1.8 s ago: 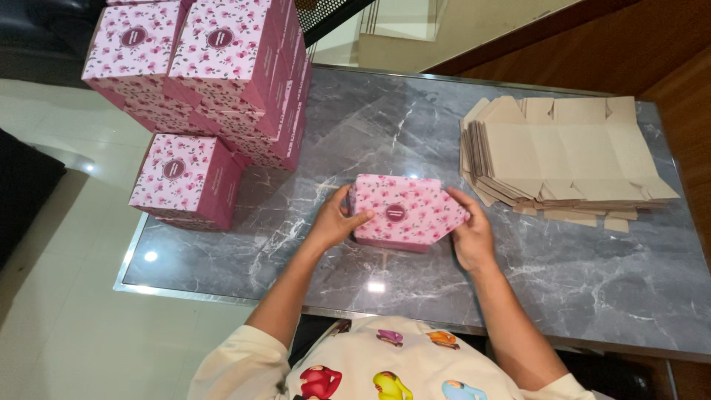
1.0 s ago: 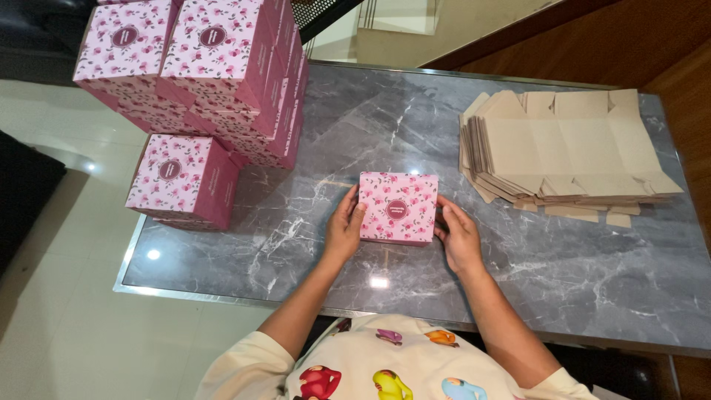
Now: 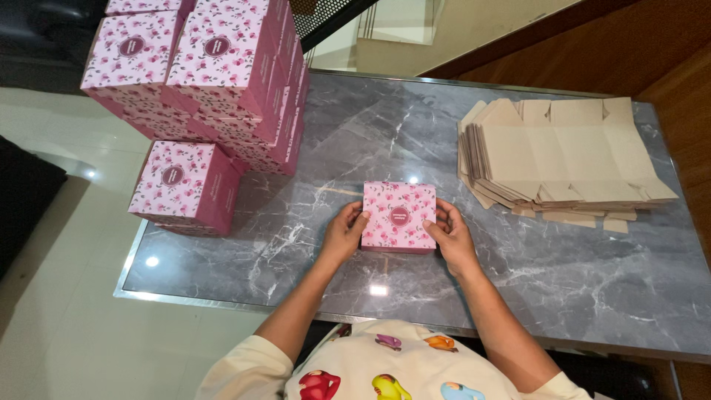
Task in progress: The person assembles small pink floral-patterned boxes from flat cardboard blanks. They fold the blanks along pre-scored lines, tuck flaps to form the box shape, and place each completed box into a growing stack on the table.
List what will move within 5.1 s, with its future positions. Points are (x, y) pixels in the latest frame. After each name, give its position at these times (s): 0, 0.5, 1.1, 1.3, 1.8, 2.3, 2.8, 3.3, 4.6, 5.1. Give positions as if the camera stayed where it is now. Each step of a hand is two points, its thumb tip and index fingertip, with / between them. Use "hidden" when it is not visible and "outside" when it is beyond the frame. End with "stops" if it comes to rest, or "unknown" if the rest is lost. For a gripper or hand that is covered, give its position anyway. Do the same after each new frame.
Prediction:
pink floral box: (399, 217) (405, 220) (379, 207) (381, 203) (387, 202) (387, 204) (386, 218) (319, 217) (158, 167) (158, 167)
left hand: (367, 215)/(365, 205) (376, 225)/(367, 200) (358, 230)/(347, 174) (354, 222)/(349, 169) (363, 210)/(353, 169) (366, 210)/(356, 175) (368, 251)/(346, 179) (309, 273)/(263, 215) (341, 227)/(299, 192) (434, 233)/(428, 189)
right hand: (426, 223)/(435, 201) (430, 229)/(442, 203) (414, 242)/(434, 222) (417, 230)/(426, 205) (422, 222)/(421, 202) (421, 219)/(423, 199) (415, 198)/(409, 191) (364, 186)/(349, 186) (472, 184)/(479, 160) (513, 195)/(517, 188)

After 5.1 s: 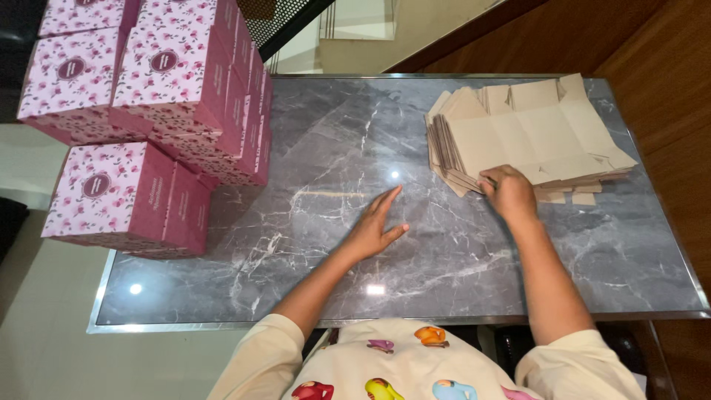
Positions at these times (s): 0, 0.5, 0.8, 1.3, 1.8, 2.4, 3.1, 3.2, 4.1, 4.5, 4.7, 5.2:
pink floral box blank: (533, 133) (535, 136) (535, 132) (538, 132) (539, 135) (436, 173) (366, 225) (363, 224) (373, 227) (363, 222) (357, 219) (363, 206)
left hand: (408, 228)/(397, 185) (409, 227)/(403, 189) (410, 227)/(405, 193) (410, 228)/(409, 195) (409, 226)/(410, 199) (362, 207)/(365, 195) (297, 231)/(294, 205) (297, 233)/(298, 209) (378, 243)/(377, 195) (288, 234)/(288, 185) (288, 241)/(293, 211) (367, 252)/(372, 240)
right hand: (480, 182)/(484, 174) (467, 172)/(469, 169) (463, 185)/(473, 170) (491, 158)/(489, 159) (478, 156)/(474, 155) (387, 247)/(388, 235) (434, 227)/(447, 193) (416, 236)/(425, 195) (429, 241)/(433, 203) (444, 225)/(437, 208) (445, 237)/(428, 219) (436, 243)/(431, 236)

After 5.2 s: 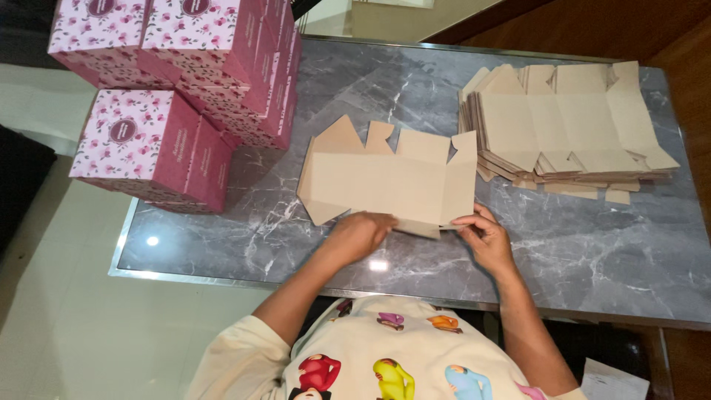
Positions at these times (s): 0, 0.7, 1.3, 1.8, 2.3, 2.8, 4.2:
pink floral box blank: (391, 183) (384, 183) (377, 182) (384, 189) (360, 208) (370, 178) (439, 165)
left hand: (389, 231)/(395, 220) (406, 196)/(413, 194) (409, 197)/(419, 185) (399, 225)/(409, 223) (385, 178)/(401, 193) (405, 177)/(420, 183) (415, 198)/(420, 190)
right hand: (460, 229)/(456, 223) (453, 209)/(453, 205) (440, 206)/(441, 193) (457, 173)/(481, 147) (438, 203)/(424, 194) (436, 208)/(433, 199) (468, 185)/(485, 158)

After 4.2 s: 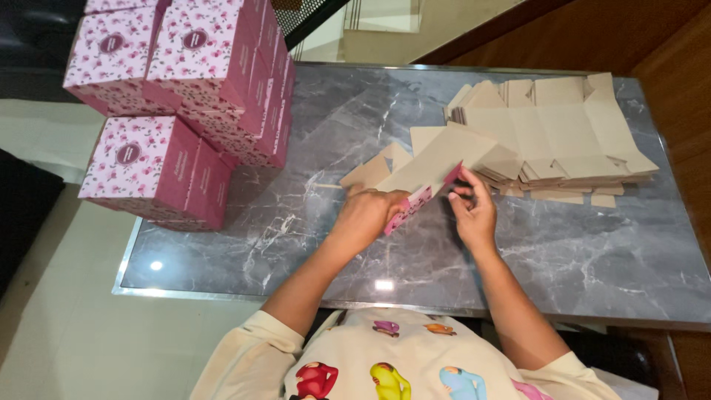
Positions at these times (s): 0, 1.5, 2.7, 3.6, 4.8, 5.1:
pink floral box blank: (422, 176) (409, 142) (391, 162) (414, 171) (380, 195) (379, 195)
left hand: (400, 208)/(405, 200) (403, 201)/(393, 164) (370, 178)/(382, 173) (407, 226)/(415, 211) (352, 198)/(342, 178) (350, 196)/(352, 189)
right hand: (452, 194)/(466, 168) (411, 199)/(415, 174) (439, 175)/(436, 174) (417, 171)/(426, 167) (419, 196)/(427, 175) (410, 199)/(429, 173)

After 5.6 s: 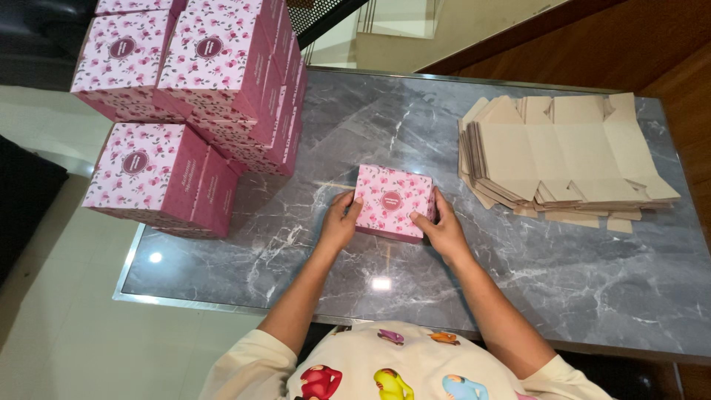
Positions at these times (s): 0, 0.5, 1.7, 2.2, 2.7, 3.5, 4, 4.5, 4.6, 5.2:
pink floral box blank: (393, 202) (395, 204) (385, 196) (389, 196) (391, 213) (95, 156) (115, 142) stops
left hand: (360, 200)/(361, 192) (363, 206)/(363, 189) (355, 201)/(349, 167) (360, 207)/(354, 172) (370, 241)/(350, 170) (149, 198)/(23, 208) (161, 184)/(30, 195) (147, 231)/(133, 227) (143, 227)/(131, 224) (288, 227)/(266, 219)
right hand: (412, 215)/(430, 185) (417, 217)/(434, 182) (418, 217)/(421, 201) (415, 215)/(421, 197) (415, 191)/(410, 179) (336, 193)/(324, 187) (345, 201)/(335, 195) (378, 203)/(367, 198) (385, 204)/(375, 199) (480, 192)/(479, 187)

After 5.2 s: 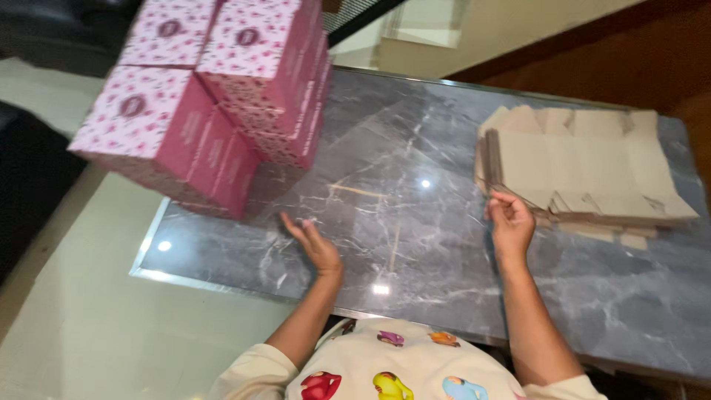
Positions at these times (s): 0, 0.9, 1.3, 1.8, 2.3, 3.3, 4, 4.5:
pink floral box blank: (587, 164) (587, 164) (587, 164) (587, 164) (596, 159) (571, 170) (406, 185) (403, 176)
left hand: (303, 222)/(281, 213) (393, 191)/(374, 172) (399, 193)/(378, 174) (411, 197)/(393, 172) (505, 181)/(514, 177) (487, 182)/(494, 178) (324, 208)/(303, 174) (368, 189)/(356, 153)
right hand: (494, 199)/(492, 195) (509, 179)/(512, 179) (510, 180)/(513, 174) (522, 188)/(527, 173) (531, 212)/(541, 189) (576, 233)/(585, 223) (495, 216)/(510, 198) (457, 222)/(449, 189)

